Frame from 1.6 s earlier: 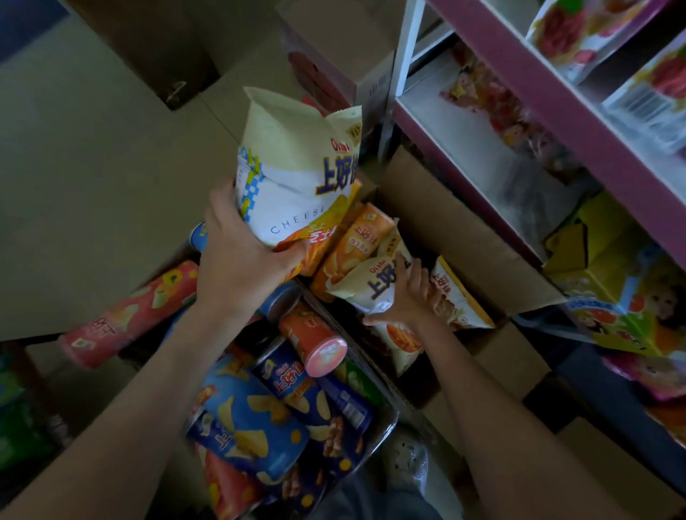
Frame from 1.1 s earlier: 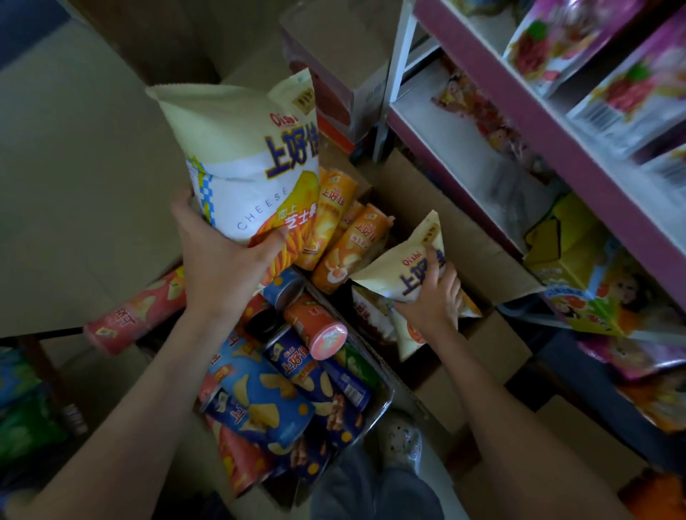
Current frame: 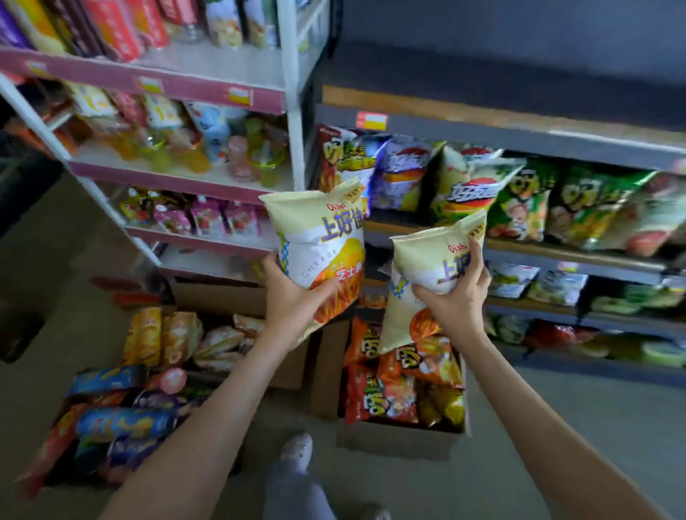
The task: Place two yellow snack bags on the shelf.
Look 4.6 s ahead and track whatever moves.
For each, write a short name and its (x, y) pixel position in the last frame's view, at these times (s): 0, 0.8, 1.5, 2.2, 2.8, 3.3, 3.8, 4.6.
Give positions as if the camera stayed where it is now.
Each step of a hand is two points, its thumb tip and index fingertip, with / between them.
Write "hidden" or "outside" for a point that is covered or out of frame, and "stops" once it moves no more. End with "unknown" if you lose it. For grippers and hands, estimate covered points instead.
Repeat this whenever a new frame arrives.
yellow cheese snack bag: (319, 252) outside outside outside outside outside outside outside
yellow cheese snack bag: (431, 281) outside outside outside outside outside outside outside
left hand: (339, 283)/(291, 253) outside outside outside outside outside outside outside
right hand: (413, 287)/(471, 240) outside outside outside outside outside outside outside

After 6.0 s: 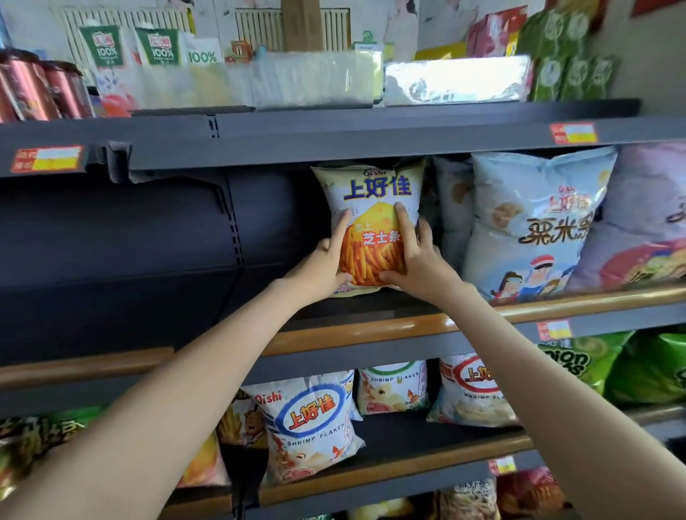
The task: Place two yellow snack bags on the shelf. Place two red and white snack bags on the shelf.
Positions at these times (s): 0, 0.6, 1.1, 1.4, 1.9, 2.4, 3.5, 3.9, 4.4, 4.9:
yellow cheese snack bag: (371, 227) (369, 224) (343, 256) hidden hidden hidden hidden hidden hidden hidden
left hand: (353, 279)/(346, 210) (356, 278)/(341, 226) outside outside unknown
right hand: (378, 276)/(400, 203) (399, 279)/(408, 246) outside outside unknown

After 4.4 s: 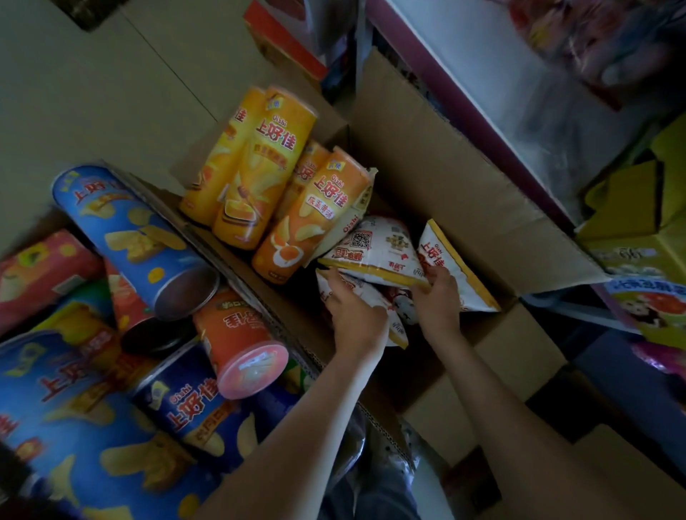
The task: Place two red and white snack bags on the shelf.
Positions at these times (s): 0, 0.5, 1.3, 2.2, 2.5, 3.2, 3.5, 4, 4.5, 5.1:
yellow cheese snack bag: (348, 220) (348, 220) (348, 220) (342, 206) (336, 198) (352, 221) (510, 273) hidden hidden hidden
orange chip can: (311, 217) (321, 201) (415, 248) (413, 287) (415, 290) (440, 299) stops
left hand: (377, 304)/(330, 261) (322, 243)/(287, 185) (403, 293)/(371, 243) (320, 255)/(300, 238) (334, 242)/(329, 230) (368, 277)/(365, 229) (421, 327)/(415, 214) unknown
right hand: (417, 281)/(428, 264) (389, 243)/(408, 231) (390, 247)/(408, 247) (408, 254)/(474, 234) (425, 239)/(492, 200) (418, 264)/(463, 222) (486, 279)/(539, 164) unknown

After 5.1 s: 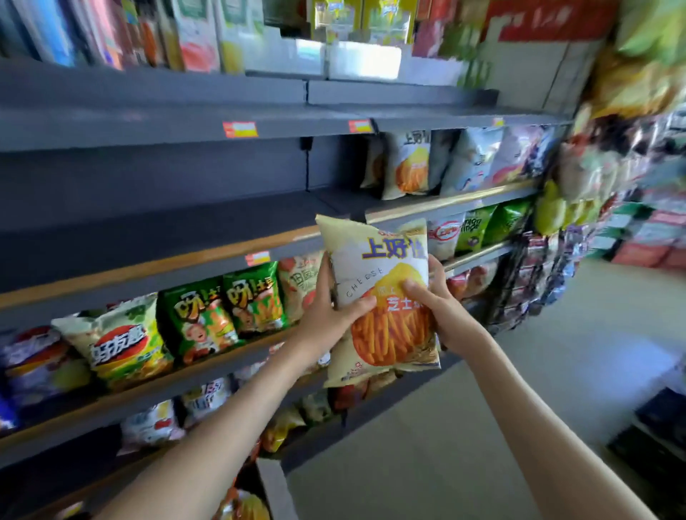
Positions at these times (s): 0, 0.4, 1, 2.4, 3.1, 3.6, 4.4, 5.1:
yellow cheese snack bag: (381, 300) (468, 218) (449, 160) (438, 161) hidden hidden hidden hidden
left hand: (381, 295)/(334, 246) (469, 223)/(426, 194) (447, 188)/(412, 167) (425, 198)/(410, 183) outside unknown
right hand: (402, 283)/(416, 254) (482, 210)/(496, 185) (455, 183)/(466, 155) (430, 203)/(430, 197) outside outside unknown

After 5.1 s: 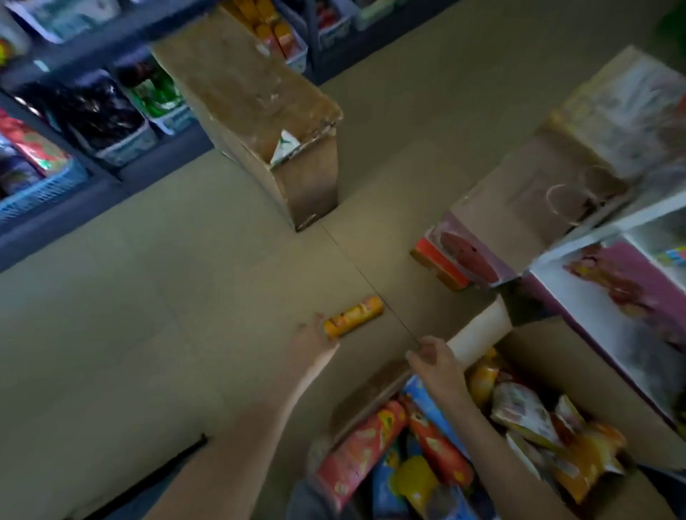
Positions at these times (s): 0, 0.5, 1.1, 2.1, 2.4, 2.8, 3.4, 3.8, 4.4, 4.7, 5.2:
orange chip can: (587, 461) (587, 461) (587, 461) (595, 454) (595, 444) (531, 379) (511, 384) (559, 418) (576, 435) (587, 446) (587, 446)
yellow chip can: (354, 316) (358, 312) (359, 299) (485, 360) (475, 369) (472, 362) stops
red and white snack bag: (531, 456) (531, 456) (531, 456) (531, 456) (531, 456) (531, 456) (523, 452) (542, 460) (614, 433) (563, 378) (539, 368)
left hand: (334, 339)/(325, 316) (344, 329)/(335, 307) (349, 326)/(332, 312) (504, 389)/(479, 361) (496, 403)/(478, 365) (526, 394)/(491, 358) (481, 392)/(475, 349) (542, 447)/(561, 384) (571, 439)/(570, 397) (545, 395)/(521, 358) (522, 385)/(502, 354)
right hand: (406, 349)/(419, 339) (371, 313)/(390, 297) (369, 314)/(389, 295) (570, 454)/(605, 463) (564, 443)/(598, 455) (488, 396)/(518, 390) (520, 465)/(534, 431) (546, 473)/(556, 444) (621, 444)/(638, 409) (551, 431)/(590, 414) (560, 451)/(560, 414)

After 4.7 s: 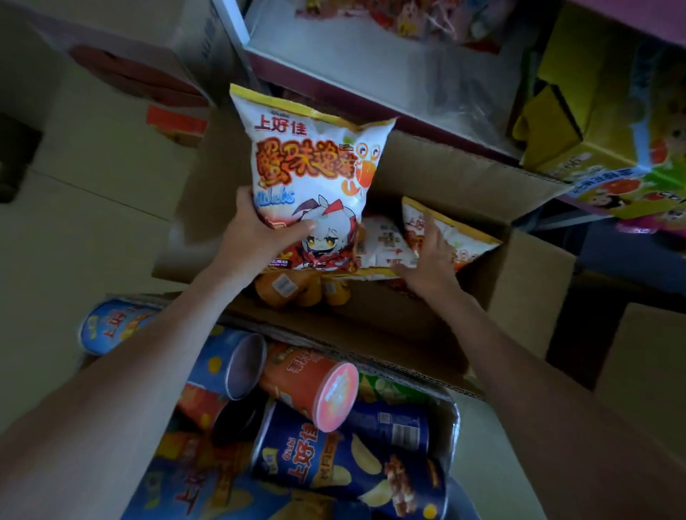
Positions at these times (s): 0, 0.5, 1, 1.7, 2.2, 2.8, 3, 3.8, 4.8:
red and white snack bag: (311, 182) (264, 206) hidden hidden hidden hidden hidden hidden hidden
red and white snack bag: (381, 247) (376, 252) (391, 275) hidden hidden hidden hidden hidden hidden
left hand: (316, 225)/(272, 191) (286, 230)/(243, 202) (304, 237)/(231, 200) unknown
right hand: (391, 262)/(429, 212) (417, 278)/(402, 233) (451, 295)/(414, 232) unknown

